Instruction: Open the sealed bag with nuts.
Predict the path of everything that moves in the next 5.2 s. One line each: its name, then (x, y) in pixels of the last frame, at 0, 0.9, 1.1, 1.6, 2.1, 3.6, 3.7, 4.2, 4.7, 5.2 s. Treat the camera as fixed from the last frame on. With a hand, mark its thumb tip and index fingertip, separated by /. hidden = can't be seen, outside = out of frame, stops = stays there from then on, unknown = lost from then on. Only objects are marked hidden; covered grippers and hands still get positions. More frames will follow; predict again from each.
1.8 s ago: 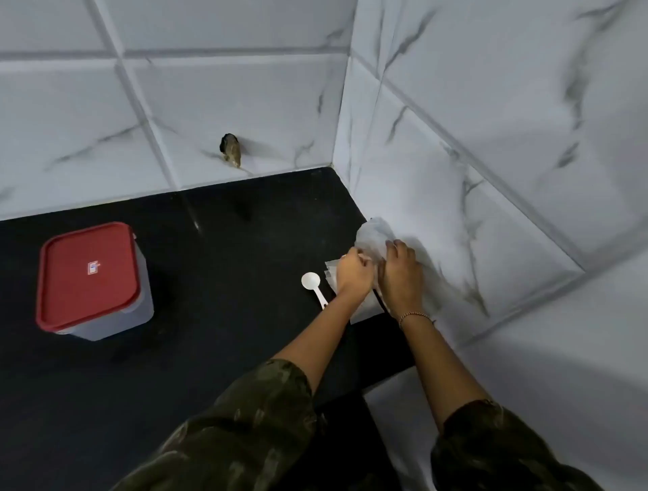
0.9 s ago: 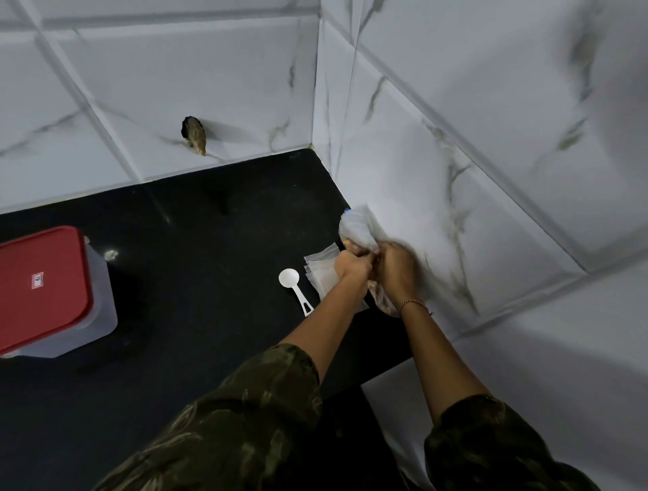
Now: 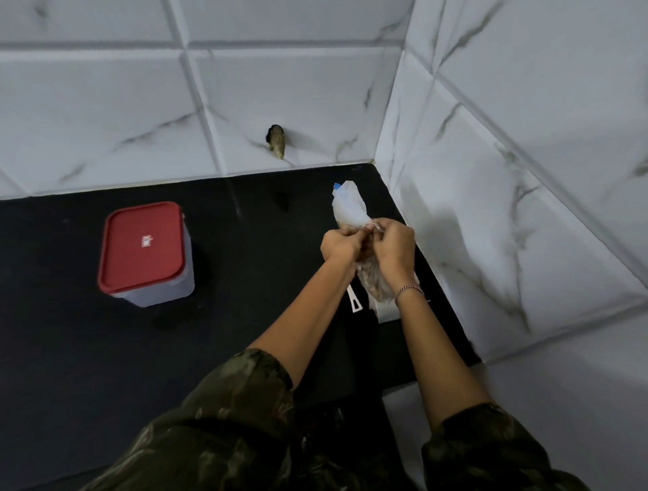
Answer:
large zip bag of mixed nuts: (366, 241) (291, 287) (296, 287) (305, 306) (302, 299) (294, 281) (295, 284) (293, 301) stops
left hand: (371, 227)/(371, 236) (295, 272)/(292, 282) (296, 279)/(296, 283) (297, 302)/(300, 296) (291, 270)/(290, 280) (243, 249)/(258, 249) (246, 256)/(255, 256) (279, 247)/(275, 230) (247, 235)/(260, 236) (268, 250)/(273, 259)
right hand: (377, 225)/(370, 223) (293, 281)/(295, 267) (301, 281)/(298, 272) (320, 296)/(310, 297) (314, 274)/(296, 277) (324, 254)/(314, 236) (326, 242)/(317, 235) (288, 239)/(293, 222) (300, 243)/(288, 241) (305, 250)/(298, 253)

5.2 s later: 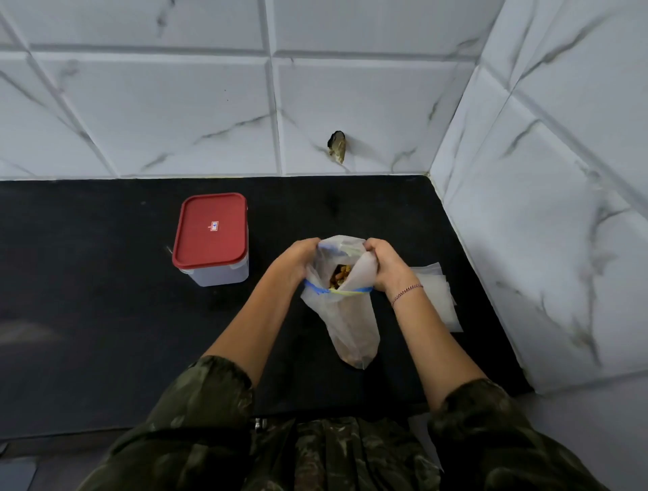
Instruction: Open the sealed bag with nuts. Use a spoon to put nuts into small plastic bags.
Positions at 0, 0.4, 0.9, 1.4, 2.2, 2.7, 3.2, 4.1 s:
large zip bag of mixed nuts: (344, 297) (343, 296) (338, 291) (344, 292) (348, 305) (347, 319) (344, 303) (338, 308)
left hand: (325, 246)/(328, 256) (318, 251)/(289, 246) (329, 318)/(325, 325) (313, 317)/(324, 309) (313, 325)/(314, 317) (315, 333)/(330, 319) (289, 281)/(286, 281) (313, 271)/(324, 268)
right hand: (361, 250)/(355, 252) (351, 251)/(374, 245) (332, 312)/(341, 306) (360, 322)/(354, 307) (374, 323)/(376, 321) (372, 326)/(371, 336) (362, 295)/(385, 276) (361, 264)/(356, 256)

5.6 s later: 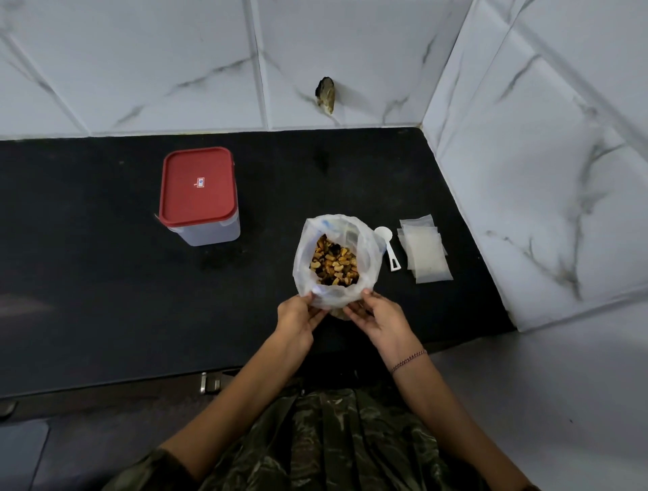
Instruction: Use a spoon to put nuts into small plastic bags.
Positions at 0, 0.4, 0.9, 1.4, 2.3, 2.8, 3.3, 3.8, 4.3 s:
large zip bag of mixed nuts: (337, 263) (342, 267) (338, 268) (330, 272) (331, 274) (331, 270) (333, 271) (341, 271) (348, 280)
left hand: (313, 295)/(322, 293) (312, 304)/(323, 291) (302, 279)/(295, 271) (314, 237)/(314, 220) (306, 232)/(308, 223) (307, 264)/(290, 259) (321, 291)/(317, 297) (312, 298)/(320, 290) (332, 298)/(321, 295)
right hand: (358, 292)/(353, 289) (357, 301)/(347, 291) (362, 296)/(372, 277) (334, 249)/(332, 212) (340, 227)/(341, 213) (336, 260)/(368, 245) (351, 294)/(359, 292) (367, 295)/(363, 286) (380, 287)/(382, 287)

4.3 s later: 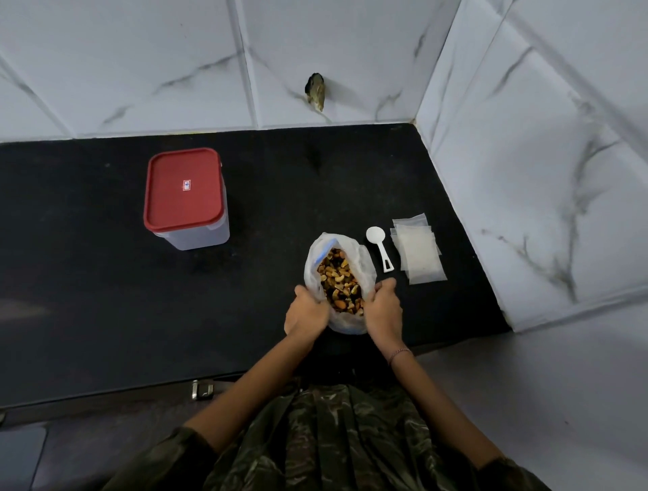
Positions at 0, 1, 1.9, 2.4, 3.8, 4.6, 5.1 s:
large zip bag of mixed nuts: (340, 282) (342, 284) (344, 287) (343, 286) (348, 279) (348, 281) (358, 276)
left hand: (324, 301)/(312, 298) (314, 265)/(323, 262) (327, 232)/(324, 238) (324, 229)/(329, 246) (325, 284)/(315, 264) (349, 325)/(322, 264) (358, 318)/(333, 261)
right hand: (373, 289)/(375, 289) (368, 255)/(355, 253) (358, 255)/(350, 237) (360, 243)/(356, 235) (374, 272)/(371, 265) (370, 323)/(370, 263) (378, 315)/(378, 260)

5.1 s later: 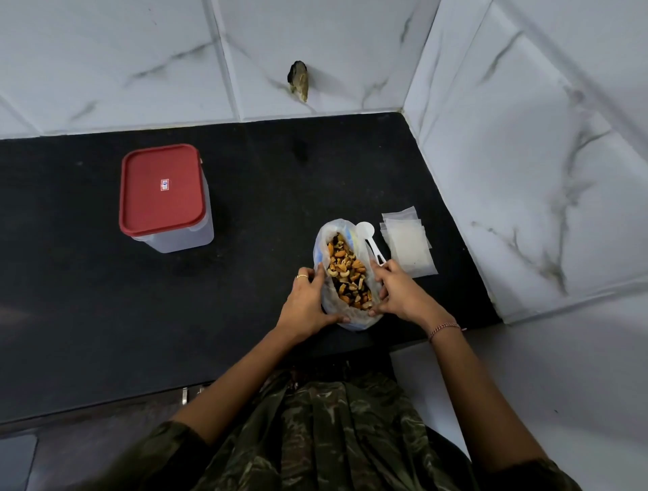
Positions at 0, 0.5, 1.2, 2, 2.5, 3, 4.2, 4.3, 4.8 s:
small clear plastic bag: (410, 247) (410, 247) (414, 247) (395, 223) (320, 227) (289, 245) (276, 259) (277, 259) (283, 259)
left hand: (349, 317)/(322, 259) (404, 245)/(390, 234) (423, 253)/(412, 255) (382, 223)/(369, 202) (294, 220)/(302, 215) (257, 238)/(258, 227) (300, 273)/(262, 237) (294, 272)/(264, 240) (298, 266)/(273, 236)
right hand: (369, 313)/(368, 256) (421, 239)/(430, 224) (419, 256)/(430, 243) (404, 226)/(407, 217) (338, 219)/(339, 209) (311, 228)/(306, 224) (274, 250)/(279, 248) (276, 251)/(281, 248) (285, 246)/(270, 256)

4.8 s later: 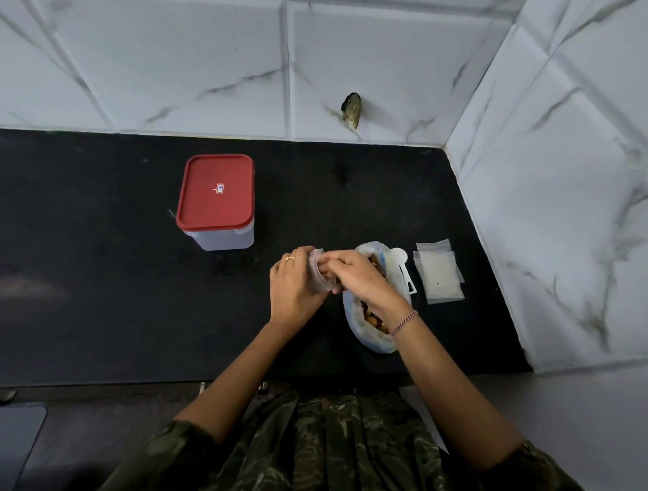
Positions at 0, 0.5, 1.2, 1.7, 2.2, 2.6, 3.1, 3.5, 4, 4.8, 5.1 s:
small clear plastic bag: (320, 271) (328, 269) (316, 269) (317, 270) (321, 278) (321, 279) (321, 290) (328, 302) (338, 309) stops
white plastic measuring spoon: (403, 267) (403, 267) (403, 267) (403, 267) (402, 265) (404, 261) (383, 274) (395, 281) (391, 285) (393, 294) (392, 293)
left hand: (332, 281)/(313, 249) (331, 283)/(318, 250) (334, 279)/(321, 258) (335, 274)/(324, 246) (352, 288)/(326, 258) (347, 285)/(329, 261) (342, 300)/(327, 274) (345, 311)/(334, 287) (354, 318)/(345, 300) stops
right hand: (325, 260)/(309, 267) (320, 258)/(322, 263) (318, 266)/(313, 256) (316, 270)/(311, 252) (405, 269)/(408, 266) (405, 266)/(409, 267) (386, 277)/(388, 269) (398, 282)/(398, 277) (389, 280)/(390, 278) (396, 288)/(396, 288) (395, 288)/(398, 286)

